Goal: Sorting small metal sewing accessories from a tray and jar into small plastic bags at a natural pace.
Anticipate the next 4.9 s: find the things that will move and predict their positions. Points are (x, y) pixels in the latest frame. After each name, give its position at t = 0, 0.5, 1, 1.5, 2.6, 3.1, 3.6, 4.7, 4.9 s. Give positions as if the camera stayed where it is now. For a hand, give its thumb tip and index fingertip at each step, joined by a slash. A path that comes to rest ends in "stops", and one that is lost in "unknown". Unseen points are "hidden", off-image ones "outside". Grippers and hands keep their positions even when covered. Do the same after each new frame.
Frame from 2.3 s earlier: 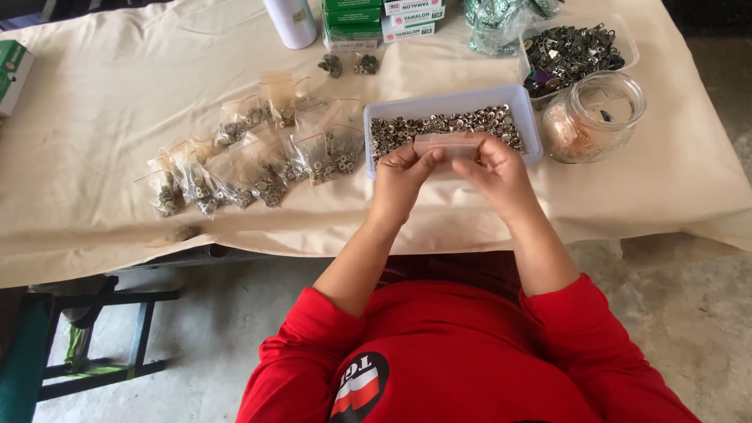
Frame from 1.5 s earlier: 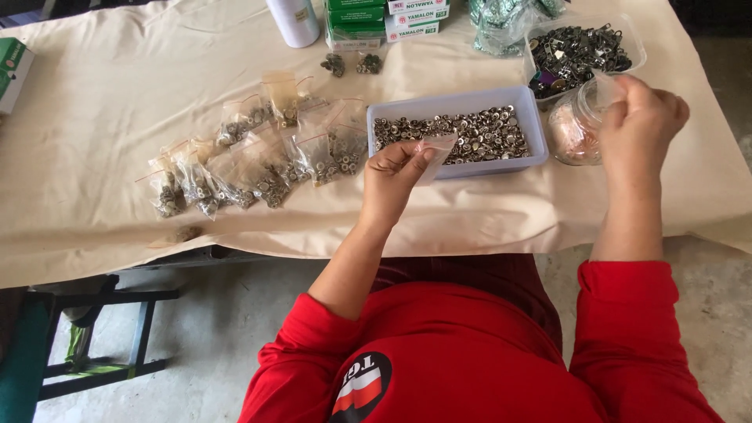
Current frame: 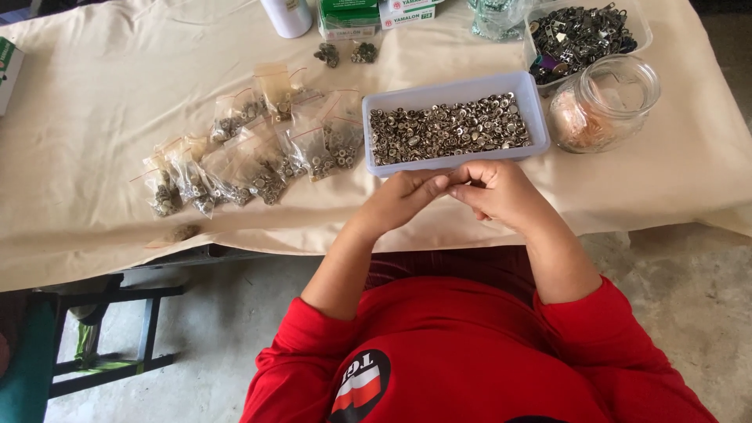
small clear zip bag: (451, 186) (431, 215) (422, 211) (395, 102) (423, 113) (428, 114) (431, 114) stops
left hand: (447, 179)/(458, 178) (443, 232)/(463, 204) (437, 234)/(458, 202) (412, 102)/(389, 75) (443, 120)/(427, 84) (445, 122)/(430, 88) (450, 127)/(433, 90) stops
right hand: (454, 192)/(443, 184) (441, 230)/(440, 234) (441, 235)/(426, 219) (420, 154)/(394, 132) (470, 96)/(469, 85) (471, 94)/(465, 84) (472, 81)/(470, 82) (447, 91)/(442, 90) (460, 84)/(458, 73)

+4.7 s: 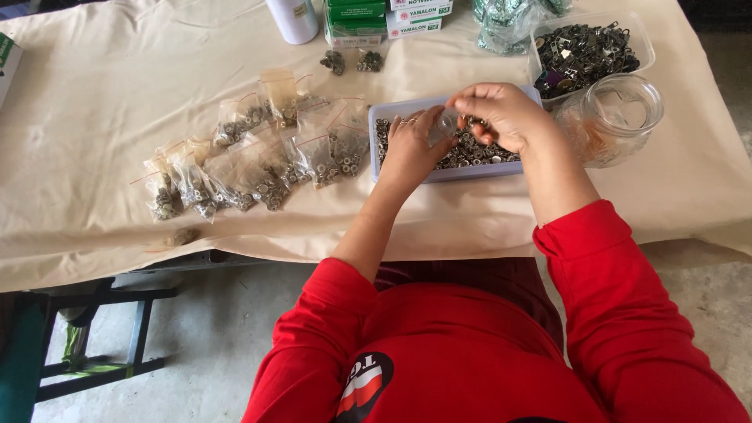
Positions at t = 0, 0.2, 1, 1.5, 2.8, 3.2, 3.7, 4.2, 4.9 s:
right hand: (456, 105)/(451, 103) (469, 98)/(467, 87) (455, 106)/(456, 103) (460, 104)/(456, 101) (470, 107)/(463, 94) (461, 99)/(453, 94) (453, 109)/(444, 110) (468, 94)/(464, 97) (467, 99)/(470, 104)

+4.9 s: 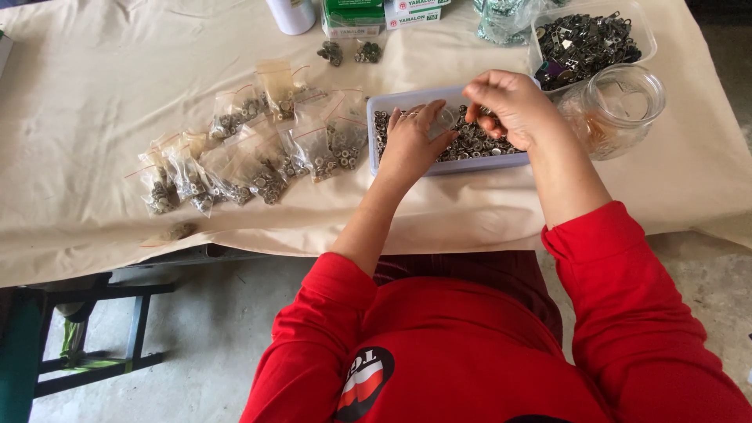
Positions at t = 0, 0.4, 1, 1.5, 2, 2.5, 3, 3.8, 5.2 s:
handful of metal snap buttons: (485, 113) (480, 113) hidden hidden (486, 102) (481, 111) (483, 108) (466, 114) (485, 104)
right hand: (467, 90)/(470, 96) (467, 96)/(463, 86) (455, 98)/(449, 92) (456, 91)/(448, 86) (486, 94)/(482, 82) (483, 105)/(478, 94) (482, 87)/(474, 91) (454, 93)/(448, 102) (490, 100)/(485, 80)

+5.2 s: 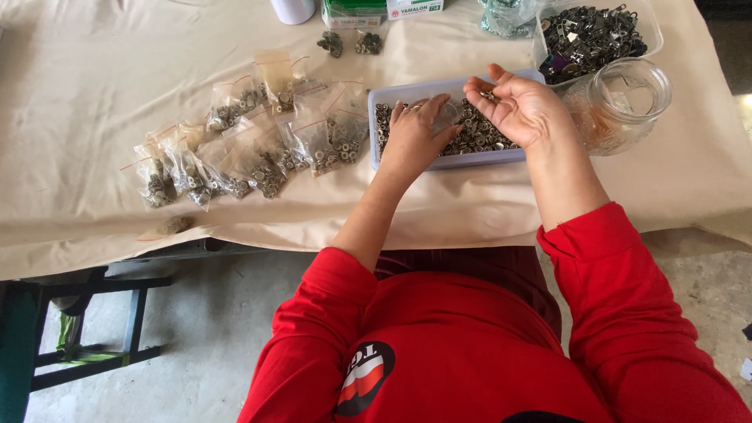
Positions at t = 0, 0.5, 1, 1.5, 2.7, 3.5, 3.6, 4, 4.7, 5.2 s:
handful of metal snap buttons: (489, 96) (478, 93) (480, 97) (460, 103) hidden hidden hidden hidden hidden hidden
handful of metal snap buttons: hidden hidden hidden hidden (466, 126) (493, 97) (484, 94) (461, 105) (483, 102) (498, 99)
right hand: (494, 93)/(490, 72) (470, 78)/(471, 76) (482, 99)/(479, 64) (456, 86)/(450, 62) (456, 148)/(462, 125) (488, 86)/(488, 84) (480, 93)/(481, 87) (460, 106)/(460, 98) (455, 105)/(454, 87) (501, 79)/(500, 72)

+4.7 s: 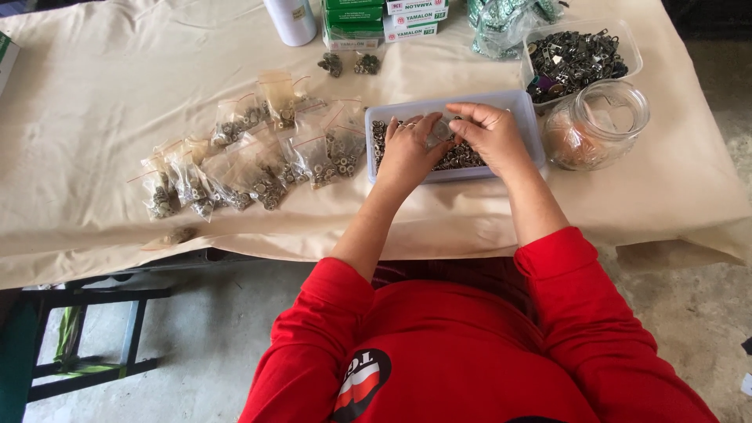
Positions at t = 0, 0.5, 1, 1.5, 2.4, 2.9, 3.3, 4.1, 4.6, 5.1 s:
handful of metal snap buttons: (474, 118) (489, 116) (486, 116) hidden hidden hidden (465, 113) (458, 115) hidden hidden
right hand: (447, 121)/(447, 104) (491, 97)/(490, 91) (485, 102)/(481, 95) (444, 126)/(443, 120) (451, 116)/(442, 111) (459, 121)/(436, 105) (466, 108)/(463, 82) (460, 117)/(444, 91) (461, 122)/(432, 91) (464, 110)/(447, 95)

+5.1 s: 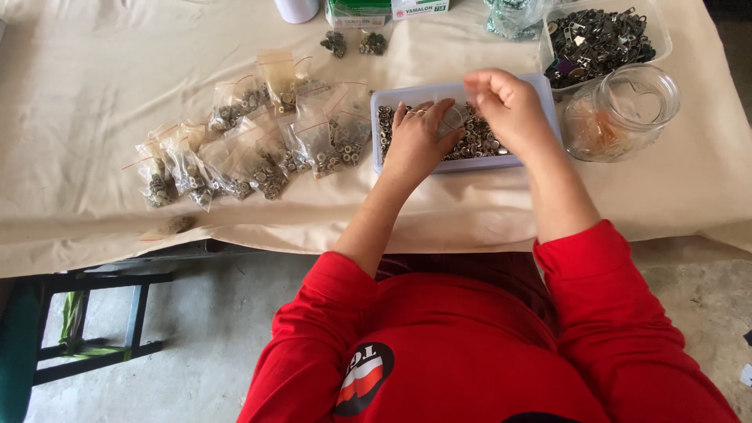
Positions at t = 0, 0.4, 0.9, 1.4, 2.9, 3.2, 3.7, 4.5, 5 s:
right hand: (481, 97)/(464, 80) (460, 155)/(468, 139) (485, 104)/(490, 101) (477, 98)/(476, 97) (478, 97)/(487, 93) (464, 95)/(470, 96) (458, 99)/(464, 101) (459, 109)/(461, 110) (475, 142)/(474, 136)

